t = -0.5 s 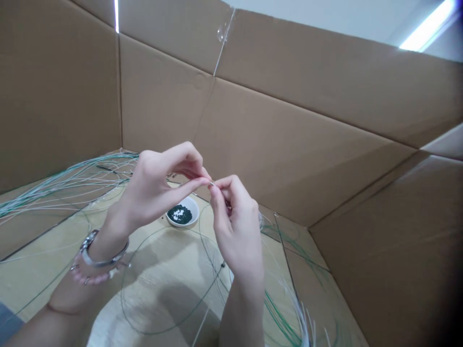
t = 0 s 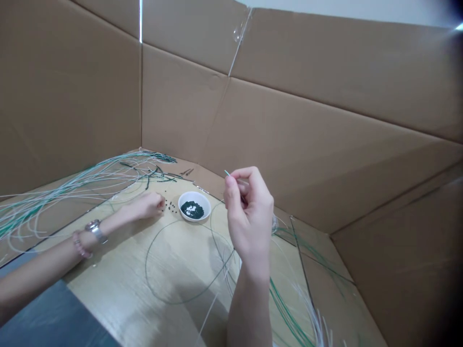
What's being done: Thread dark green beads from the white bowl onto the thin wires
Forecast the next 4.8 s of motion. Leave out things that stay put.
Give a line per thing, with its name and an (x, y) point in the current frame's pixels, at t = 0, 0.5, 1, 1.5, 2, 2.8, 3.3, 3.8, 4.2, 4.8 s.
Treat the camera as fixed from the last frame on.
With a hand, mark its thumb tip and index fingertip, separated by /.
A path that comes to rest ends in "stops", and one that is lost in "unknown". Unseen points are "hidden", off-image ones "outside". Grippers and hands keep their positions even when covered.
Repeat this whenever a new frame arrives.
pair of thin green and white wires: (233, 251) (239, 257) (239, 253) (230, 243) (222, 242) (230, 260) (229, 261) (227, 261) (227, 260) (225, 255)
right hand: (229, 176)/(229, 189) (235, 179)/(231, 185) (242, 182)/(242, 187) (235, 182)/(236, 191) (238, 181)/(236, 190) (243, 192)/(242, 195) (236, 194)/(236, 194) (235, 191)/(232, 191) (236, 193)/(238, 190) (239, 189)/(236, 193)

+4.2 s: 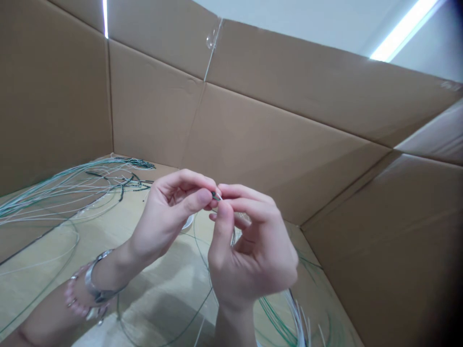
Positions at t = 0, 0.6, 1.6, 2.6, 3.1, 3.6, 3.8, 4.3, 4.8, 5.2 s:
pair of thin green and white wires: (212, 289) (209, 286) (208, 286) (210, 287) (214, 292) (215, 294) (219, 296) (218, 293) (217, 295) (217, 298)
dark green bead: (214, 195) (213, 193) (210, 193) (211, 197) (209, 195) (210, 197) (210, 201) (204, 202) stops
left hand: (217, 190)/(214, 190) (218, 192)/(211, 186) (213, 190)/(205, 185) (211, 197)/(205, 182) (207, 192)/(198, 179) (207, 197)/(197, 182) (206, 202)/(203, 186) (204, 209)/(203, 189) (206, 202)/(198, 182) (202, 207)/(190, 190)
right hand: (217, 204)/(219, 204) (221, 201)/(217, 208) (217, 199)/(215, 209) (216, 202)/(214, 210) (217, 207)/(217, 209) (217, 206)/(214, 209) (217, 208)/(214, 213) (209, 211)/(204, 218) (211, 208)/(210, 211) (221, 206)/(209, 215)

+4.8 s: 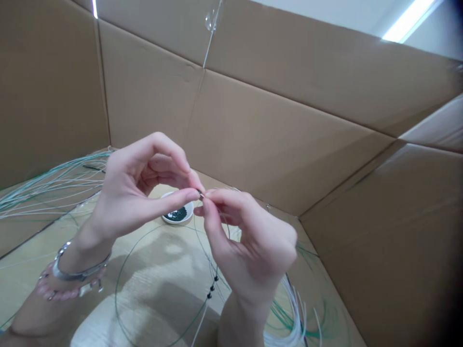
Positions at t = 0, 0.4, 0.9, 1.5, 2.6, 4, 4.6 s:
pair of thin green and white wires: (213, 285) (213, 289) (220, 289) (218, 290) (210, 288) (211, 291) (192, 276)
left hand: (203, 192)/(193, 170) (199, 197)/(185, 179) (199, 196)/(184, 179) (199, 194)/(185, 182) (203, 200)/(174, 184) (205, 200)/(181, 184) (206, 200)/(175, 177)
right hand: (209, 198)/(207, 201) (218, 196)/(206, 205) (222, 195)/(209, 210) (219, 195)/(210, 209) (219, 199)/(209, 220) (217, 194)/(208, 210) (211, 204)/(208, 219)

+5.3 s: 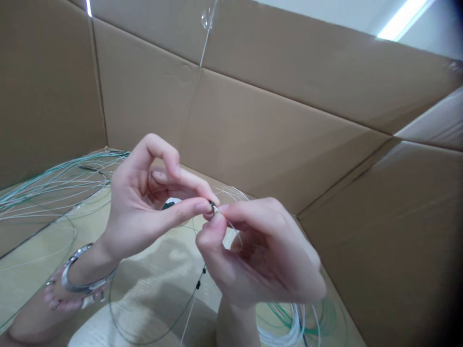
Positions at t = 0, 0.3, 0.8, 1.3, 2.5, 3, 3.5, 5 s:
pair of thin green and white wires: (200, 280) (202, 280) (206, 280) (206, 274) (214, 265) (220, 265) (223, 264) (214, 301)
left hand: (214, 203)/(179, 181) (214, 203)/(179, 181) (216, 203)/(182, 182) (211, 199)/(177, 192) (193, 196)/(182, 201) unknown
right hand: (223, 206)/(217, 222) (228, 205)/(221, 224) (225, 202)/(220, 219) (223, 197)/(217, 213) (222, 176)/(222, 180) (225, 176)/(224, 181) (225, 176)/(224, 180) (221, 203)/(224, 203)

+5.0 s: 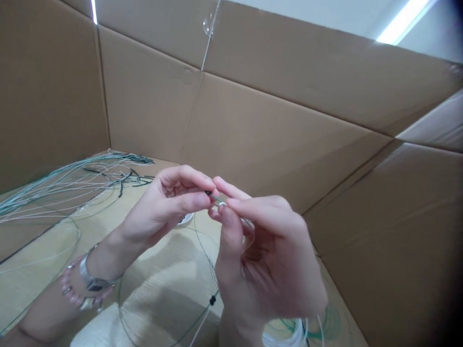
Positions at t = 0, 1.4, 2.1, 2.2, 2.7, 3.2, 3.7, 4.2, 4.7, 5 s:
pair of thin green and white wires: (213, 300) (212, 295) (213, 304) (214, 305) (215, 307) (213, 314) (216, 301) (212, 309) stops
dark green bead: (208, 193) (211, 193) (218, 201) (218, 203) (220, 204) (216, 204) (215, 203) (219, 205) stops
left hand: (219, 196)/(211, 187) (217, 198)/(211, 189) (216, 205)/(222, 201) (215, 205)/(223, 205) (216, 204)/(223, 207) (219, 208)/(220, 203) (218, 208)/(214, 205) (213, 205)/(221, 209) stops
right hand: (221, 206)/(223, 206) (217, 203)/(222, 197) (229, 202)/(222, 205) (229, 203)/(222, 208) (232, 205)/(220, 210) (223, 204)/(221, 204) (228, 207)/(227, 209) (237, 208)/(229, 215) (235, 209)/(228, 217) (228, 208)/(225, 216)

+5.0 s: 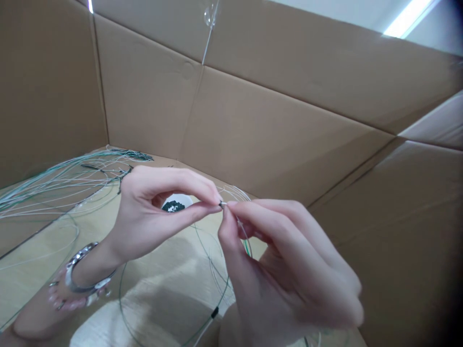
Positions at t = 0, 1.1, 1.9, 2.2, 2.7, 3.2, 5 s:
pair of thin green and white wires: (215, 312) (217, 286) (198, 268) (200, 269) (197, 241) (187, 216) (319, 257)
dark green bead: (221, 203) (213, 197) (202, 169) (200, 175) (198, 184) (191, 223) hidden
left hand: (215, 203)/(224, 208) (212, 196)/(217, 199) (201, 166)/(200, 171) (198, 169)/(199, 174) (182, 147)/(180, 152) (157, 124)/(156, 130) (78, 214)/(59, 222)
right hand: (230, 207)/(227, 215) (218, 202)/(217, 200) (202, 171)/(201, 172) (200, 174)/(201, 175) (197, 187)/(198, 188) (196, 229)/(198, 230) outside/(452, 211)

